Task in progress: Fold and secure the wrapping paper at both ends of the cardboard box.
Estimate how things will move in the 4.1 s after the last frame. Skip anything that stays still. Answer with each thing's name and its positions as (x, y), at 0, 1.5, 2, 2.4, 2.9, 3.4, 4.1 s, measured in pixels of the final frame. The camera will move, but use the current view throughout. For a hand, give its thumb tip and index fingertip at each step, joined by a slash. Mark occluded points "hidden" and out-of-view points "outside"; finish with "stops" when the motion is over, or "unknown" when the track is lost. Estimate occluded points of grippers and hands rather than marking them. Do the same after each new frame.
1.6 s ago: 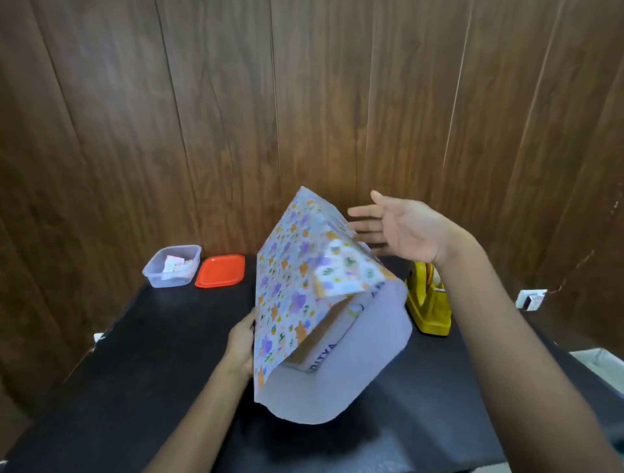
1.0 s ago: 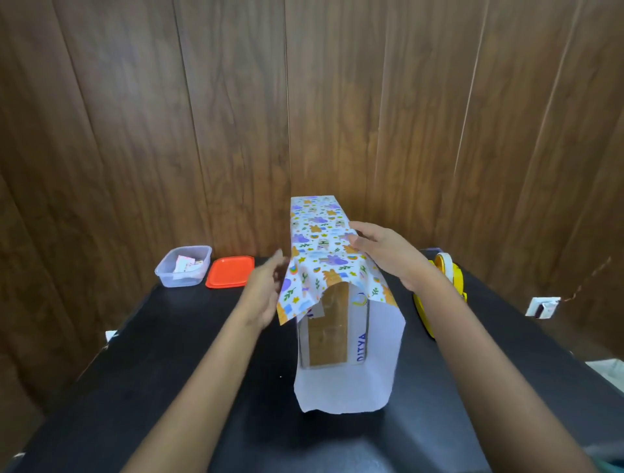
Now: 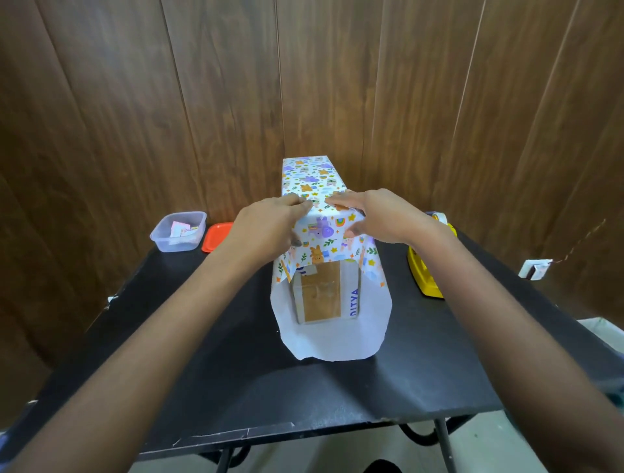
left hand: (302, 232)/(313, 189) (327, 223)/(317, 213) (324, 227)/(324, 211) stops
right hand: (348, 230)/(325, 192) (349, 222)/(336, 196) (443, 245)/(454, 251) (443, 250)/(453, 248) (445, 259)/(441, 259) (443, 264)/(439, 261) (430, 242)/(426, 243)

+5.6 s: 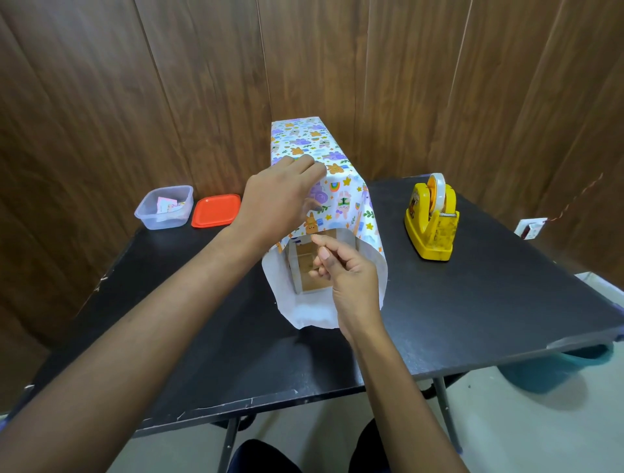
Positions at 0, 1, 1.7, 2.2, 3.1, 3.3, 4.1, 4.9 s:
cardboard box in patterned wrapping paper: (316, 202) (315, 199) (317, 203) (304, 202) (335, 190) (320, 204) (303, 204) (306, 201)
left hand: (313, 202)/(314, 177) (316, 202)/(315, 176) (317, 203)/(315, 178) (299, 197)/(293, 155) (302, 248)/(288, 245) (313, 278)/(318, 267) (293, 155)/(287, 143) (284, 193)/(309, 144)
right hand: (320, 250)/(312, 230) (318, 222)/(332, 229) (312, 250)/(323, 271) (382, 199)/(371, 217) (377, 103)/(353, 137) (316, 149)/(315, 155) (308, 188)/(292, 164) (343, 199)/(305, 146)

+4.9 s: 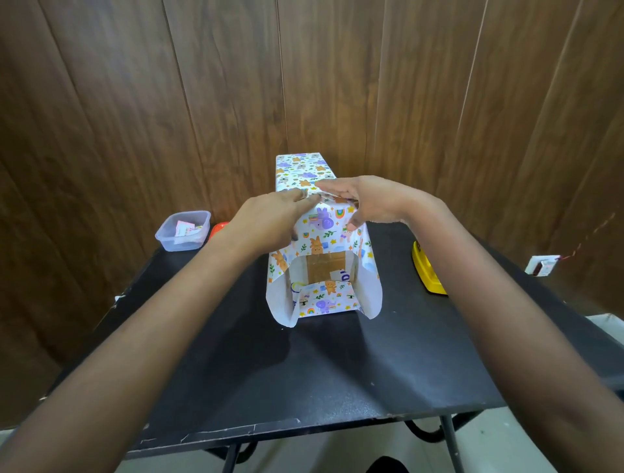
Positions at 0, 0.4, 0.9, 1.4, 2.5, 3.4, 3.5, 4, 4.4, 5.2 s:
left hand: (296, 224)/(321, 180) (298, 224)/(336, 183) (297, 224)/(335, 185) (298, 223)/(334, 184) (299, 227)/(339, 187) (300, 228)/(338, 186) (300, 228)/(339, 187) (298, 230)/(344, 211) (298, 229)/(343, 218) (299, 232)/(342, 217)
right hand: (351, 231)/(317, 182) (345, 217)/(364, 229) (357, 205)/(362, 212) (375, 221)/(377, 231) (447, 244)/(463, 244) (444, 276)/(442, 270) (435, 286)/(433, 280) (348, 249)/(339, 251) (332, 259)/(322, 262) (325, 249)/(335, 241)

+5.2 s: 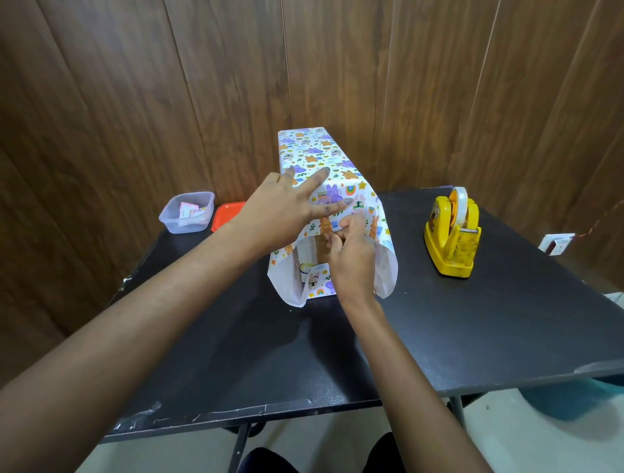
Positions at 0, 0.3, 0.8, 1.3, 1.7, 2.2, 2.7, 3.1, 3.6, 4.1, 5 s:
cardboard box in patterned wrapping paper: (320, 211) (320, 211) (319, 211) (321, 210) (292, 211) (309, 225) (331, 242) (330, 242) (328, 237) stops
left hand: (307, 211)/(352, 195) (307, 210)/(354, 193) (310, 212)/(357, 191) (325, 196)/(326, 167) (268, 171)/(262, 193) (258, 200)/(268, 196) (274, 277)/(280, 272) (288, 253)/(303, 275) (287, 259)/(296, 262) (295, 257)/(297, 256) (296, 258)/(299, 260)
right hand: (334, 229)/(344, 221) (332, 226)/(353, 224) (338, 244)/(331, 256) (391, 176)/(387, 199) (369, 244)/(357, 263) (379, 238)/(375, 238) (401, 229)/(393, 233) (397, 233)/(391, 258) (388, 235)/(382, 250) (404, 209)/(409, 232) (395, 228)/(385, 243)

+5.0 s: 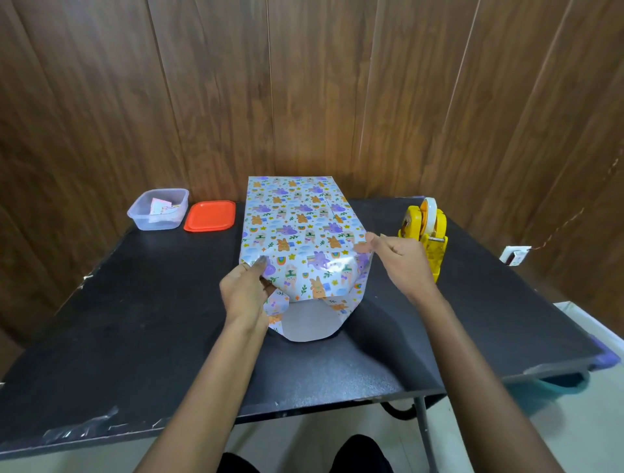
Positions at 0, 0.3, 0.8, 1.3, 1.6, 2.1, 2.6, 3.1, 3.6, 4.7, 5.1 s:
left hand: (268, 259)/(271, 261) (267, 258)/(271, 258) (254, 253)/(259, 261) (260, 259)/(261, 266) (271, 267)/(272, 269) (279, 281)/(278, 285) (280, 280)/(277, 292) (274, 286)/(271, 296) (287, 283)/(286, 281) (274, 282)/(270, 287) (270, 278)/(247, 273)
right hand: (367, 233)/(357, 247) (386, 232)/(375, 251) (369, 246)/(364, 251) (367, 242)/(361, 252) (360, 251)/(356, 262) (347, 264)/(343, 268) (340, 273)/(337, 277) (336, 280)/(333, 278) (370, 229)/(363, 242) (333, 271)/(334, 277) (333, 272)/(337, 284)

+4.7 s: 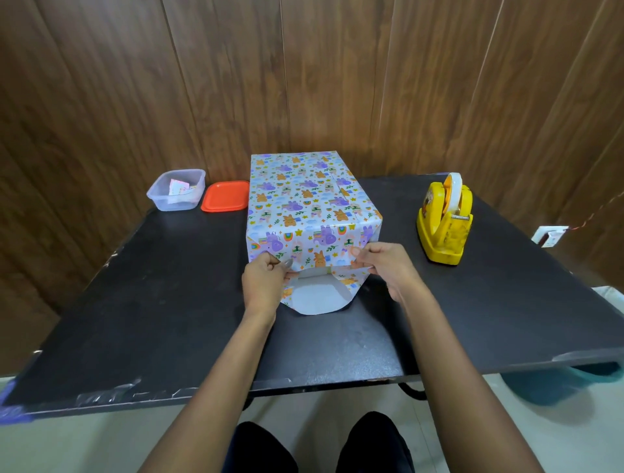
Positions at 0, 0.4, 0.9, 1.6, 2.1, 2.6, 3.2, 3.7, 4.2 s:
left hand: (289, 261)/(286, 267) (285, 257)/(262, 252) (295, 249)/(327, 216) (303, 257)/(317, 212) (303, 259)/(314, 216) (303, 261)/(312, 219) (301, 259)/(310, 218) (305, 258)/(315, 217) (300, 254)/(314, 218)
right hand: (350, 251)/(350, 257) (349, 252)/(354, 265) (349, 254)/(357, 265) (468, 206)/(474, 215) (451, 206)/(465, 207) (455, 223)/(448, 227) (438, 242)/(436, 240) (354, 252)/(356, 263) (348, 246)/(366, 264)

